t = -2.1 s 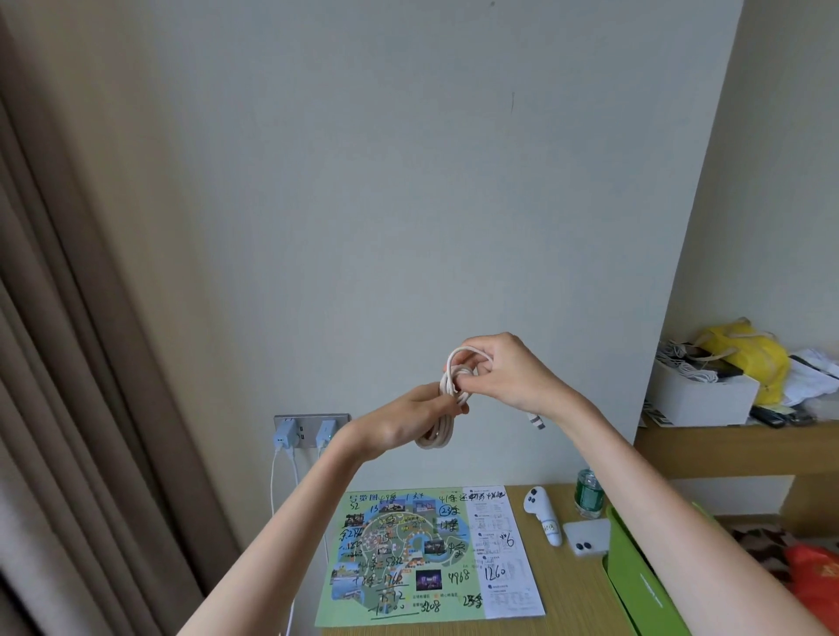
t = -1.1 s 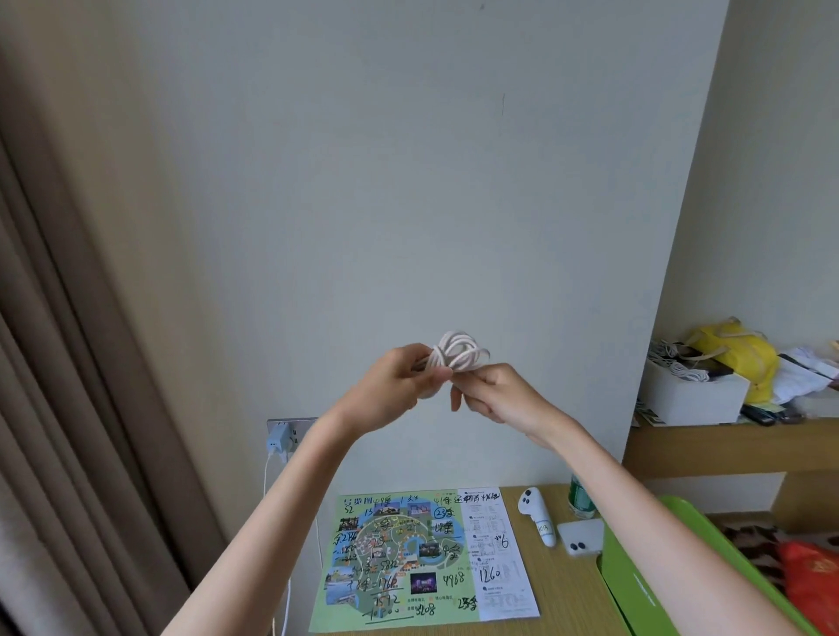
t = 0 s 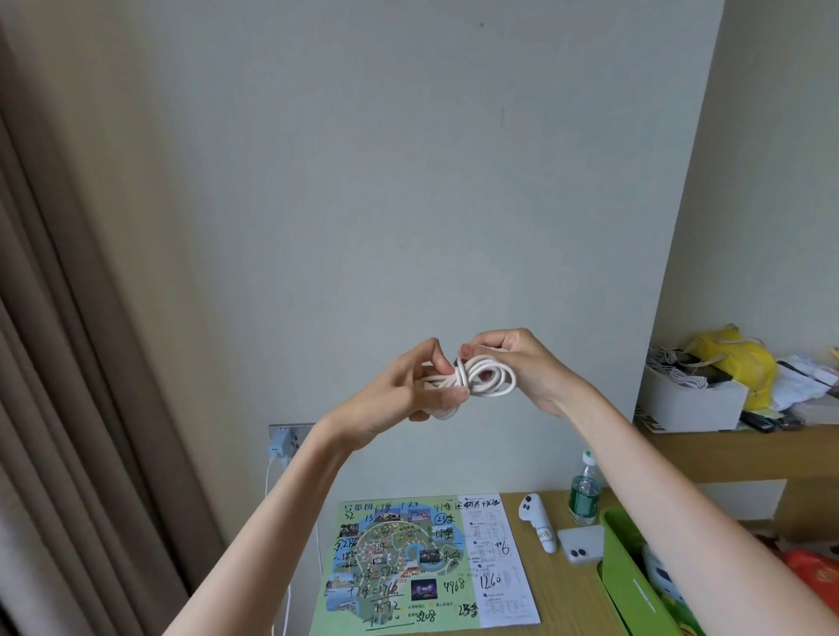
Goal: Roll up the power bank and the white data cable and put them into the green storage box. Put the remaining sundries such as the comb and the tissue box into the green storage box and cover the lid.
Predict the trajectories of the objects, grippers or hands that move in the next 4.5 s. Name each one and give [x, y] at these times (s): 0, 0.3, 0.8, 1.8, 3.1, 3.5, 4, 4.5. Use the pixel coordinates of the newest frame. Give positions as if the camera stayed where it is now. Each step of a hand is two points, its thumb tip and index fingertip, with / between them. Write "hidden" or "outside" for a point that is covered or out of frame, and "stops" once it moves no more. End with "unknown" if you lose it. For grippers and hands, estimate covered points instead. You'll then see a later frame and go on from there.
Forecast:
white data cable: [472, 378] [455, 350] [438, 339] [492, 372] [716, 533] [752, 579] outside outside
left hand: [467, 391]/[445, 379] [456, 357]/[446, 351] [435, 346]/[432, 358] [494, 380]/[488, 371] [720, 540]/[714, 525] [770, 600]/[733, 573] outside outside
right hand: [457, 355]/[462, 367] [452, 367]/[443, 382] [457, 368]/[452, 359] [496, 382]/[505, 386] [715, 513]/[703, 518] [751, 560]/[762, 572] outside/[745, 626] outside

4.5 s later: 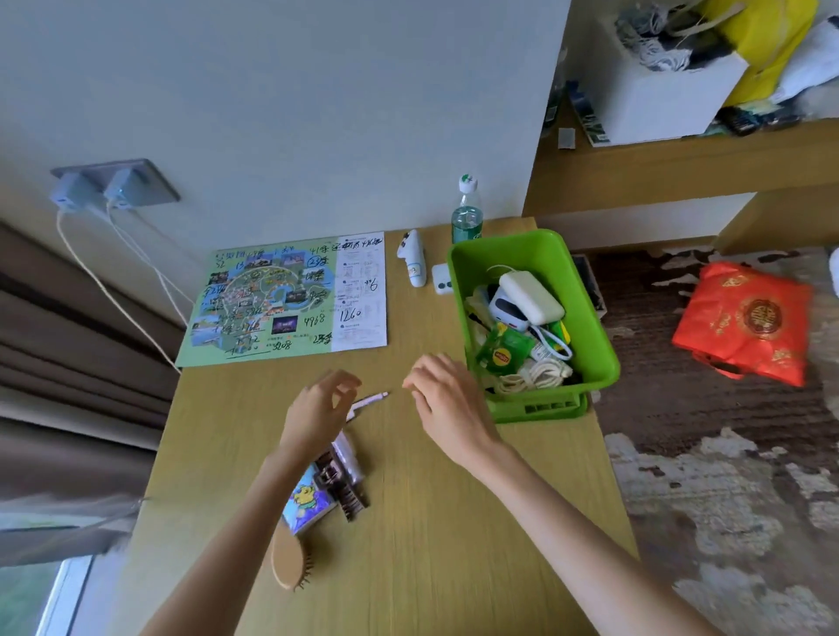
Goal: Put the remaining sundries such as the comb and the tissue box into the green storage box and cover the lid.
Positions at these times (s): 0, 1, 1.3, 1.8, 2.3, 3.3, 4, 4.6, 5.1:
small pink tube: [347, 456] [374, 430] [385, 395] [344, 395] [323, 438] [490, 301] hidden hidden hidden
brown hair claw clip: [340, 485] [340, 485] [350, 477] [260, 405] [255, 429] [424, 317] [476, 308] stops
white and pink pens: [366, 403] [366, 403] [366, 403] [324, 426] [320, 427] [477, 310] hidden hidden hidden
blue tissue pack: [307, 500] [307, 500] [307, 500] [307, 500] [307, 500] [307, 500] [307, 500] [296, 489] [281, 506]
left hand: [352, 391]/[360, 386] [325, 494]/[330, 446] [345, 469]/[347, 443] [251, 386]/[238, 397] [241, 409]/[232, 426] [415, 286]/[403, 302] [419, 284]/[420, 299] [316, 485]/[294, 446] [295, 493]/[267, 476]
right hand: [420, 394]/[410, 390] [371, 441]/[383, 431] [386, 411]/[394, 403] [335, 406]/[342, 398] [329, 439]/[337, 427] [478, 307]/[503, 296] [494, 323]/[486, 315] [341, 495]/[342, 488] [300, 563]/[304, 529]

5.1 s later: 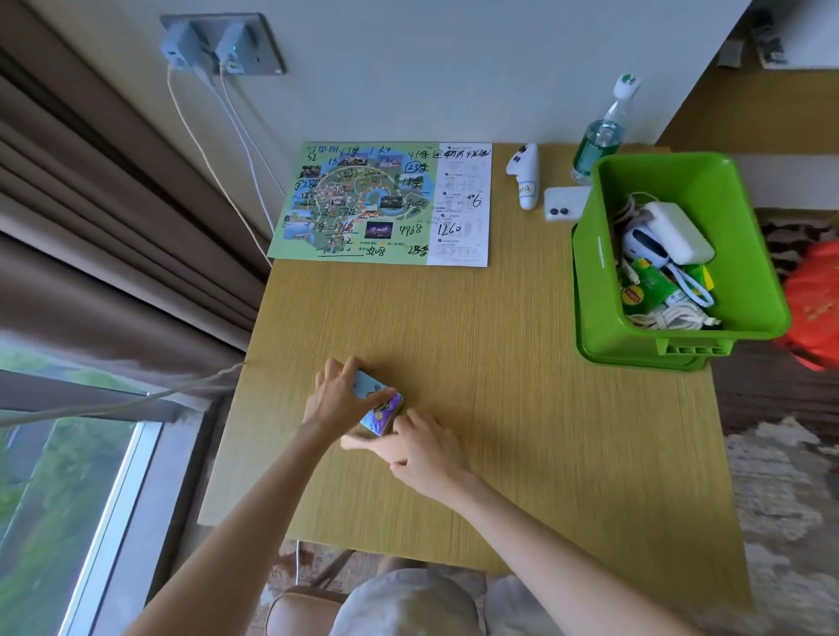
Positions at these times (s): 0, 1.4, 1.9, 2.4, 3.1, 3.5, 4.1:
green storage box: [675, 256] [675, 256] [675, 261] [667, 263] [488, 289] [459, 308] [462, 310]
green box lid: [629, 361] [629, 361] [629, 361] [629, 361] [629, 361] [629, 361] [621, 318]
blue tissue pack: [378, 403] [672, 302] [442, 350] stops
wooden hairbrush: [380, 446] [706, 270] [482, 311] stops
left hand: [393, 393]/[362, 373] [693, 264]/[667, 247] [638, 278]/[594, 262] [615, 277]/[590, 256] [436, 309]/[414, 290] [411, 319]/[389, 311] [415, 319]/[393, 300]
right hand: [394, 457]/[398, 427] [753, 271]/[751, 241] [735, 269]/[754, 261] [731, 284]/[739, 275] [547, 306]/[555, 290] [524, 306]/[528, 320] [560, 372]/[569, 371]

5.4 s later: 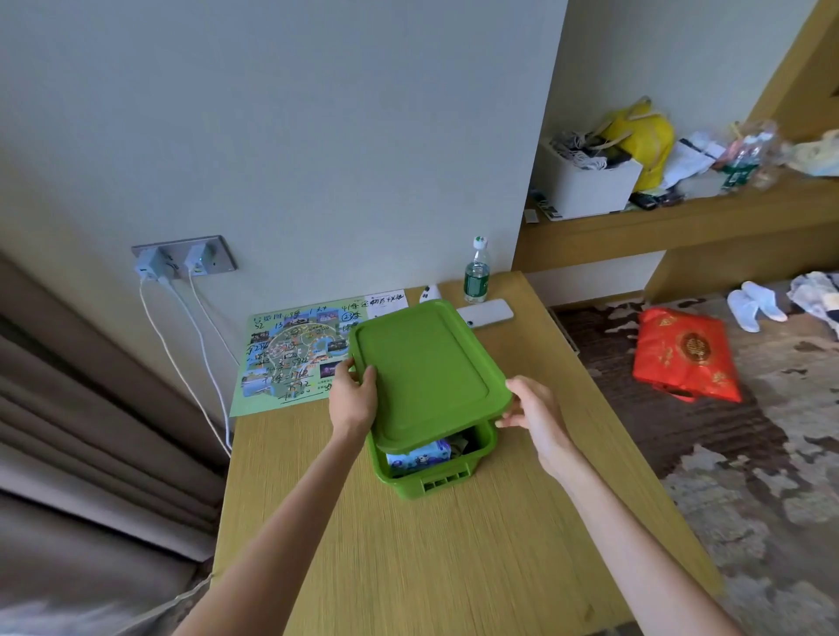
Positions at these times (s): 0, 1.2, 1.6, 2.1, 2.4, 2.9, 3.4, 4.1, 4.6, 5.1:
green storage box: [435, 459] [435, 459] [435, 459] [435, 459] [435, 459] [421, 434] [420, 431] [446, 436] [437, 416] [326, 326]
green box lid: [427, 374] [413, 398] [421, 404] [420, 405] [420, 405] [420, 404] [438, 403] [456, 402] [444, 382] [329, 301]
left hand: [370, 365]/[354, 359] [365, 390]/[347, 374] [378, 351]/[367, 326] [382, 354]/[372, 328] [378, 337]/[373, 337] [401, 327]/[386, 342] [389, 340]/[369, 363] [383, 373]/[378, 389] [370, 357]/[368, 372] [261, 303]/[264, 318]
right hand: [506, 382]/[498, 394] [478, 405]/[478, 375] [424, 353]/[433, 322] [421, 350]/[428, 323] [422, 356]/[434, 322] [475, 421]/[487, 429] [522, 397]/[524, 396] [531, 394]/[543, 404] [525, 380]/[530, 407] [402, 290]/[406, 307]

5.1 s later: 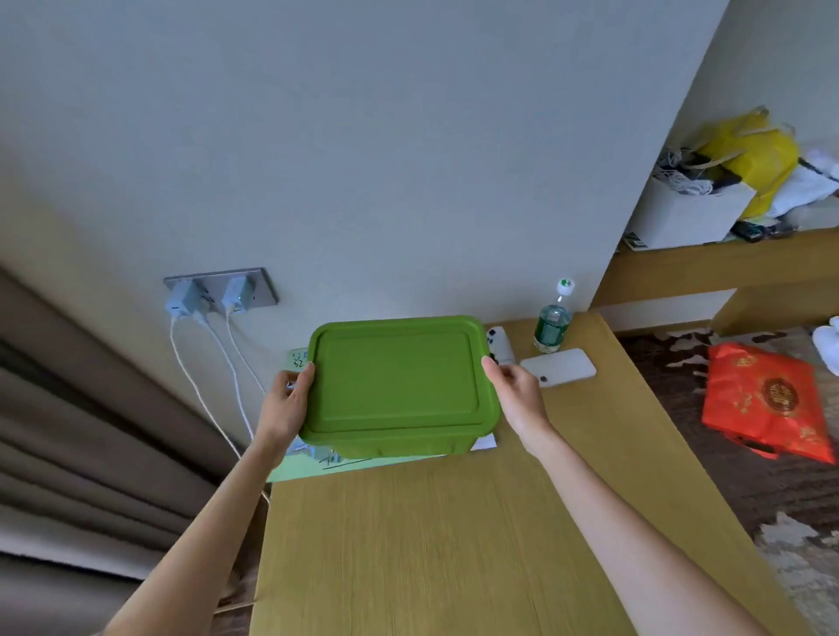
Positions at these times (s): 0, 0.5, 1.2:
green storage box: [400, 426] [329, 368] [317, 364]
green box lid: [397, 378] [329, 341] [318, 335]
left hand: [309, 365]/[311, 379] [252, 338]/[256, 355] [248, 331]/[249, 354]
right hand: [483, 359]/[487, 381] [394, 316]/[404, 345] [380, 313]/[388, 335]

